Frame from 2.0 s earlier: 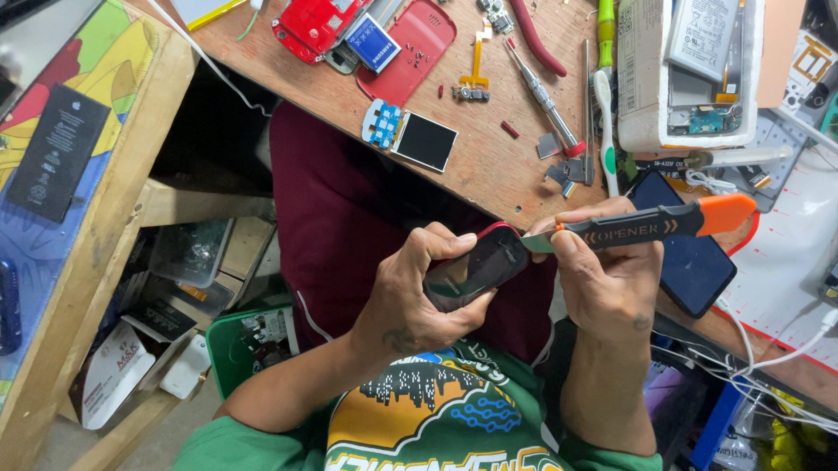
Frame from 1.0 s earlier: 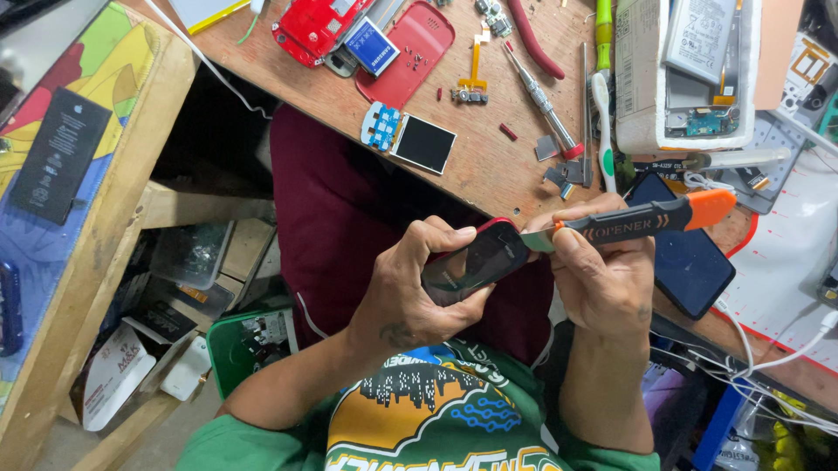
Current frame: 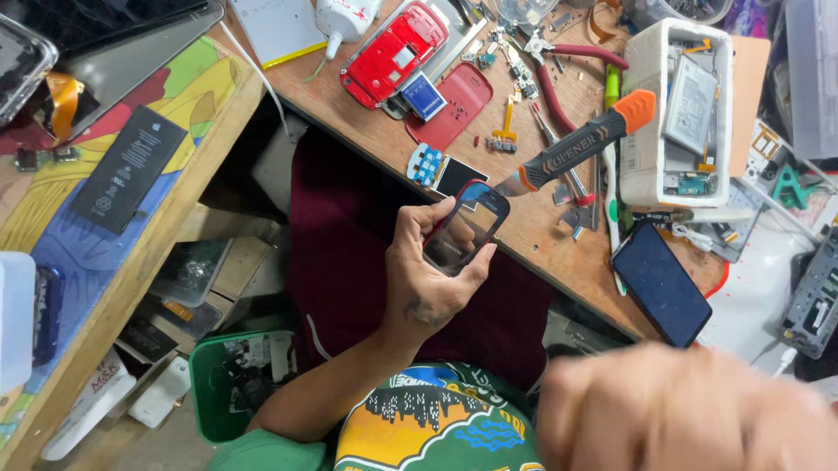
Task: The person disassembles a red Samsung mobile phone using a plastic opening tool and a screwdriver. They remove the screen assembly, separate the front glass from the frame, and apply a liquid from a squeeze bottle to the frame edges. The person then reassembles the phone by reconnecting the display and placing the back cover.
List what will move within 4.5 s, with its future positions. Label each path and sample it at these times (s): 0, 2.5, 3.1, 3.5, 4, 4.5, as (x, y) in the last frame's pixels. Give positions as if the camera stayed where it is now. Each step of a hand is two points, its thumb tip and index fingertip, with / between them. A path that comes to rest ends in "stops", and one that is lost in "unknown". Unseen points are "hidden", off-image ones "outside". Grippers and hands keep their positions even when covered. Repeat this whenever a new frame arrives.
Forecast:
red phone front frame with glass: (466, 228) (492, 221) stops
black and orange opener tool: (579, 144) (624, 117) (602, 150) (610, 163) stops
translucent squeeze bottle with yellow nozzle: hidden hidden (606, 277) (610, 274) (611, 273) (641, 250)
left hand: (493, 250)/(452, 207) (515, 235)/(479, 196) (515, 241)/(481, 197) (517, 248)/(483, 203) stops

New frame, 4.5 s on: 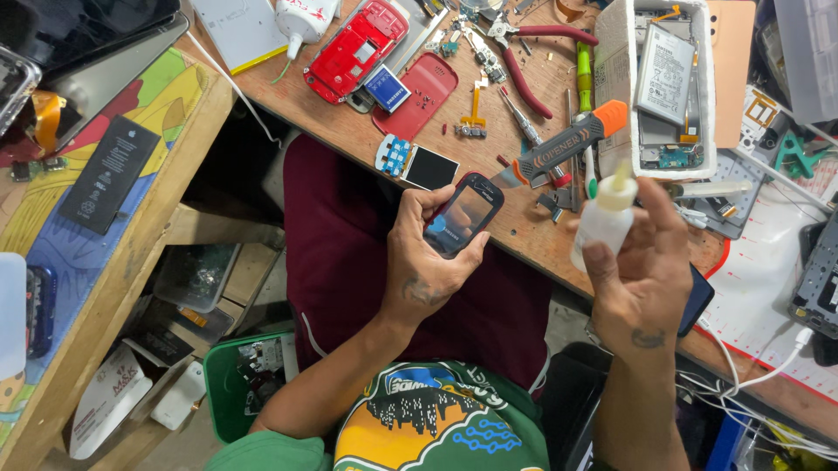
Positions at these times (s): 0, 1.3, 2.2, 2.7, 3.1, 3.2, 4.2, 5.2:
red phone front frame with glass: (463, 215) (461, 215) (475, 237) (473, 234) (474, 232) (475, 230) (473, 222) (480, 220)
black and orange opener tool: (566, 144) (562, 142) (612, 203) (603, 216) (595, 220) (595, 220) (591, 225) (590, 225)
translucent squeeze bottle with yellow nozzle: (604, 225) (510, 88) stops
left hand: (486, 236)/(451, 194) (483, 235)/(449, 194) (494, 262)/(460, 212) (495, 260)/(460, 211) (495, 256)/(461, 208) (497, 256)/(463, 207) (494, 247)/(454, 201) (499, 243)/(467, 198)
right hand: (584, 236)/(634, 180) (572, 204)/(585, 189) (539, 207)/(552, 196) (546, 207)/(562, 204) (552, 205)/(565, 208) (552, 204)/(562, 209) stops

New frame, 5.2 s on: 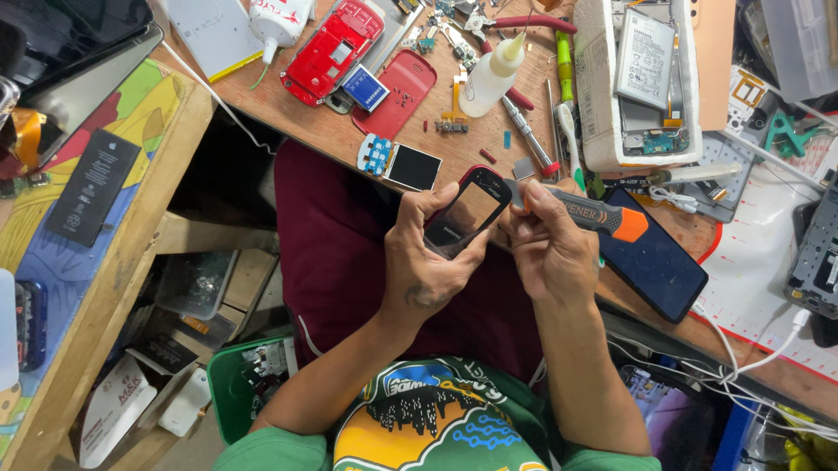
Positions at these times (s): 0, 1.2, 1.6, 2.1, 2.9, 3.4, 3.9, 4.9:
red phone front frame with glass: (467, 212) (467, 209) (466, 206) (469, 201) (462, 195) (464, 195) (468, 195) (471, 196)
left hand: (488, 234)/(453, 191) (488, 229)/(450, 188) (487, 229)/(447, 186) (493, 224)/(448, 183) (488, 217)/(443, 180) (490, 218)/(446, 178) stops
right hand: (541, 190)/(546, 195) (539, 190)/(541, 196) (535, 191)/(546, 199) (537, 194)/(549, 204) (533, 194)/(546, 200) (523, 201)/(535, 203) (532, 196)/(535, 207) (530, 196)/(529, 207)

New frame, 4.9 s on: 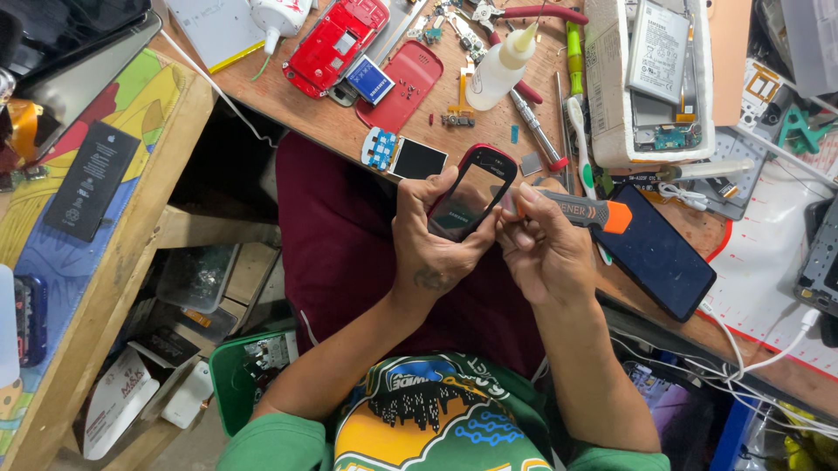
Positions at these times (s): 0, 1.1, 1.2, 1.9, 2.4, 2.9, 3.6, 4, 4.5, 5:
red phone front frame with glass: (473, 192) (474, 195) (474, 195) (483, 191) (487, 191) (491, 188) (492, 192) (493, 191) (504, 199) (499, 198)
black and orange opener tool: (572, 209) (595, 231) (595, 231) (606, 224) (604, 224) (607, 218) (609, 229) (603, 236) (630, 209) (617, 209)
left hand: (499, 213)/(450, 175) (499, 221)/(461, 180) (499, 221)/(461, 180) (506, 223)/(468, 179) (508, 222)/(477, 179) (506, 214)/(480, 177) (501, 221)/(480, 152) (500, 221)/(484, 144) (508, 233)/(499, 154) (502, 229)/(501, 172)
right hand: (533, 192)/(533, 204) (519, 220)/(544, 206) (519, 221)/(543, 205) (526, 208)/(551, 200) (522, 215)/(546, 196) (523, 209)/(550, 193) (517, 215)/(546, 198) (517, 214)/(550, 197) (543, 203)/(569, 192) (527, 216)/(552, 191)

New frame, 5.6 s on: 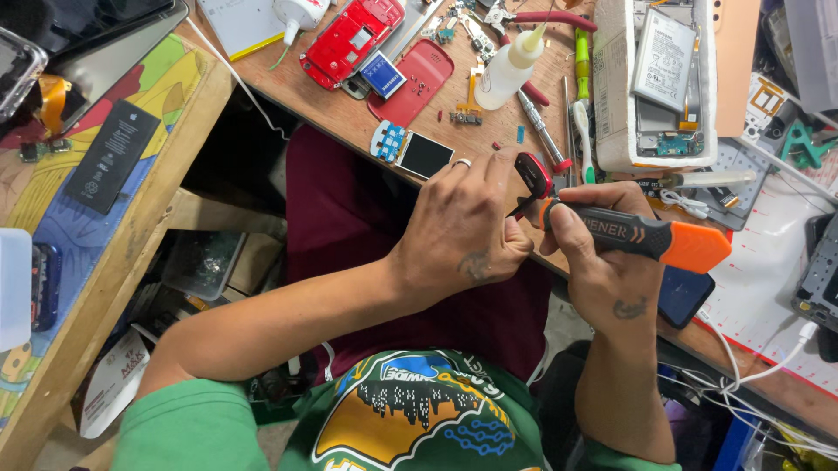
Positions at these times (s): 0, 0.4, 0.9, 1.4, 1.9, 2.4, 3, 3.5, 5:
red phone front frame with glass: (528, 183) (527, 189) (524, 192) (523, 195) (523, 196) (523, 198) (525, 206) (518, 208) (529, 206)
black and orange opener tool: (625, 232) (642, 212) (634, 208) (626, 196) (624, 202) (621, 207) (620, 187) (618, 180) (557, 123)
left hand: (511, 223)/(509, 147) (505, 230)/(505, 176) (497, 244)/(500, 183) (493, 243)/(501, 183) (493, 246)/(497, 192) (494, 248)/(498, 194) (491, 247)/(503, 188) (487, 250)/(504, 193) (499, 226)/(535, 166)
right hand: (560, 210)/(570, 198) (579, 192)/(589, 191) (567, 202)/(580, 187) (558, 196)/(570, 185) (554, 207)/(569, 186) (553, 214)/(565, 188) (557, 198)/(565, 176) (560, 188)/(564, 173) (537, 226)/(548, 183)

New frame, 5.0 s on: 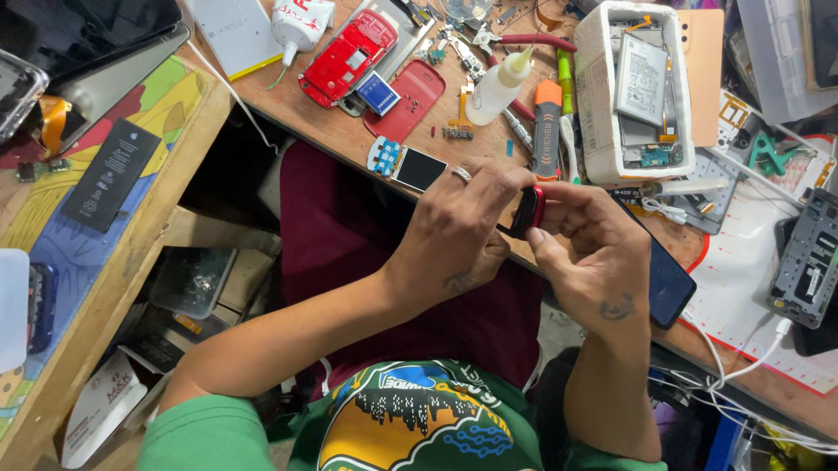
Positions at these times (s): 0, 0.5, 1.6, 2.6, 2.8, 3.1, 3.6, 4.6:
red phone front frame with glass: (524, 211) (527, 208) (512, 185) (503, 193) (500, 191) (500, 185) (495, 188) (492, 193)
left hand: (496, 230)/(528, 172) (522, 228)/(527, 176) (511, 237)/(481, 173) (505, 230)/(491, 172) (503, 229)/(489, 164) (504, 228)/(486, 150) (498, 226)/(488, 175) (494, 232)/(491, 176)
right hand: (531, 229)/(540, 189) (519, 226)/(541, 194) (507, 243)/(524, 217) (494, 236)/(506, 223) (490, 244)/(503, 219) (515, 233)/(522, 195) (511, 214)/(510, 194) (506, 220)/(505, 195)

